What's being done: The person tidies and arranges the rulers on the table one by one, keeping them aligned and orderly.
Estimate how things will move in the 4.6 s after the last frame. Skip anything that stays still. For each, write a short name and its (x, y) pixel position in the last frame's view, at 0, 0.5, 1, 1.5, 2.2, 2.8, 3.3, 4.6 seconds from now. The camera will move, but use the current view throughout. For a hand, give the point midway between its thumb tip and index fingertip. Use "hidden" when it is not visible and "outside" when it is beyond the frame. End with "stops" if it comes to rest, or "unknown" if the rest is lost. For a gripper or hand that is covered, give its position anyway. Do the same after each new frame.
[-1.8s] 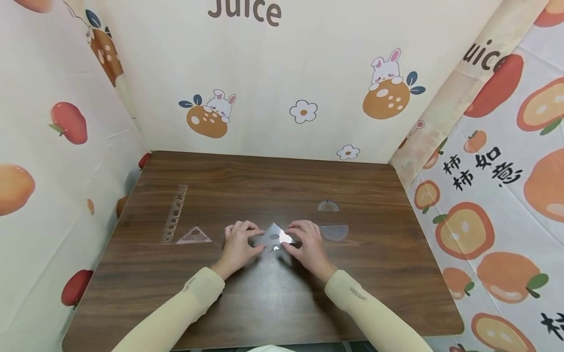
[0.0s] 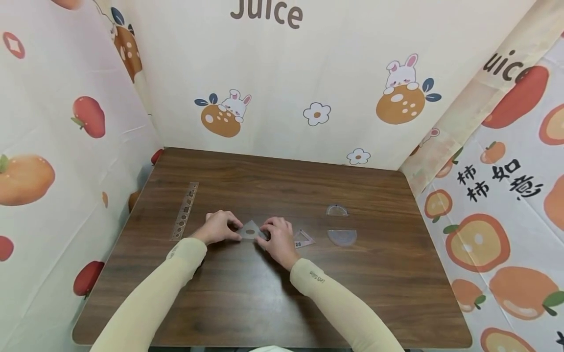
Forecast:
left hand: (241, 235) (239, 238) (237, 239) (236, 238) (235, 237) (241, 234) (248, 231) (280, 238)
right hand: (257, 236) (255, 239) (253, 239) (253, 239) (252, 238) (259, 232) (269, 229) (302, 228)

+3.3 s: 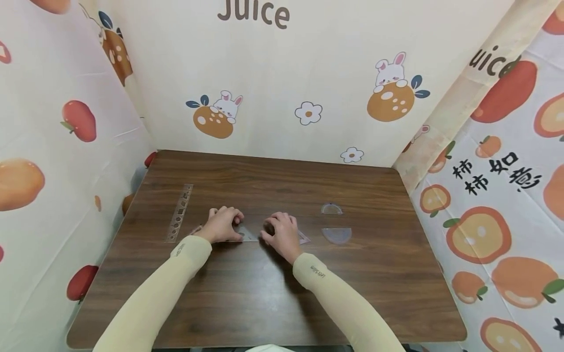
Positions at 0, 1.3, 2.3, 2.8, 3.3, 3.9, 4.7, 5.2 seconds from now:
clear pinkish long set square: (302, 238) (302, 238) (296, 238) (296, 238) (294, 234) (290, 227) (289, 231) (289, 232)
left hand: (242, 231) (274, 237) (283, 245) (284, 246) (281, 241) (278, 232) (276, 237) (276, 238)
right hand: (263, 228) (296, 226) (301, 238) (300, 239) (299, 238) (297, 231) (294, 236) (295, 237)

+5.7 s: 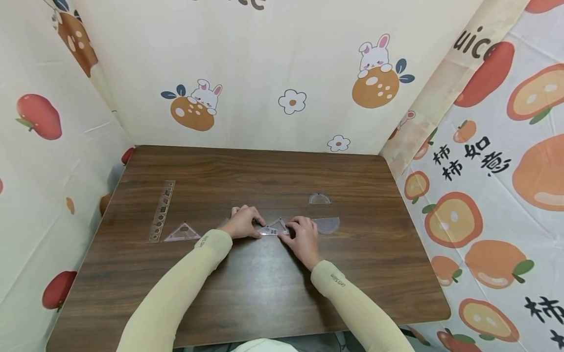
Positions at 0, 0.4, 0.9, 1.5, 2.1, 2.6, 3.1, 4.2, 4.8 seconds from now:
clear pinkish long set square: (275, 229) (275, 229) (276, 229) (277, 229) (290, 226) stops
left hand: (263, 234) (262, 234) (262, 234) (264, 233) (277, 225) (290, 227) (302, 227) (316, 240) (309, 232)
right hand: (282, 232) (282, 232) (282, 232) (284, 231) (299, 226) (314, 227) (330, 230) (332, 226) (327, 223)

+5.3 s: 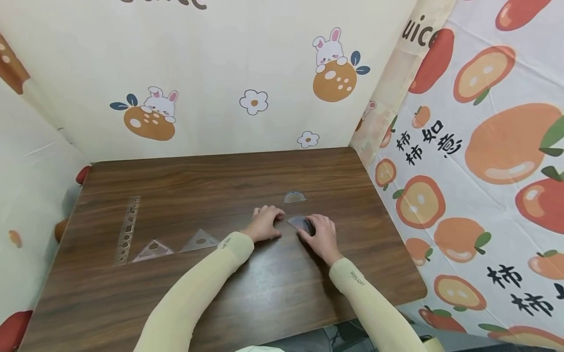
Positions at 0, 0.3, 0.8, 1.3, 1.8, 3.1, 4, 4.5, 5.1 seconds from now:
large translucent protractor: (300, 223) (301, 225) (303, 226) (299, 226) (292, 219) (283, 227) stops
left hand: (283, 226) (291, 224) (298, 226) (294, 227) (287, 222) (277, 231) (276, 228) (280, 216) (283, 207)
right hand: (302, 225) (307, 231) (309, 233) (306, 230) (300, 222) (290, 228) (290, 226) (297, 216) (303, 204)

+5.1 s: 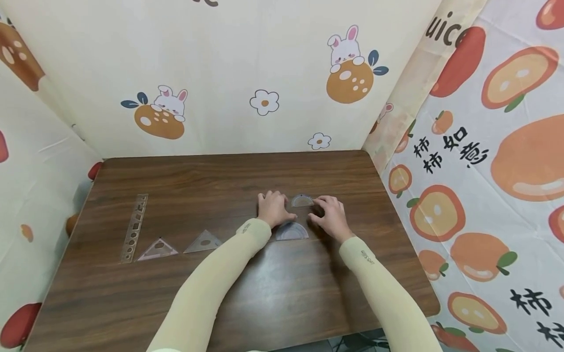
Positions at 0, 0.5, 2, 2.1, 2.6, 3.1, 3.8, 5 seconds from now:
small clear protractor: (302, 201) (302, 201) (302, 203) (302, 203) (304, 202) (311, 202) (327, 208) (325, 229)
left hand: (292, 211) (293, 205) (296, 205) (296, 205) (299, 206) (306, 205) (322, 211) (319, 228)
right hand: (311, 209) (313, 202) (310, 204) (310, 204) (312, 204) (318, 204) (335, 211) (332, 231)

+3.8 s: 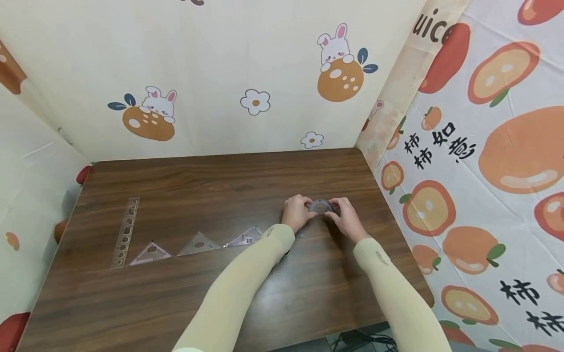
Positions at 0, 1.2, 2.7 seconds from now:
small clear protractor: (321, 206) (319, 227) (311, 229)
left hand: (316, 210) (313, 227) (284, 208)
right hand: (329, 209) (326, 230) (318, 216)

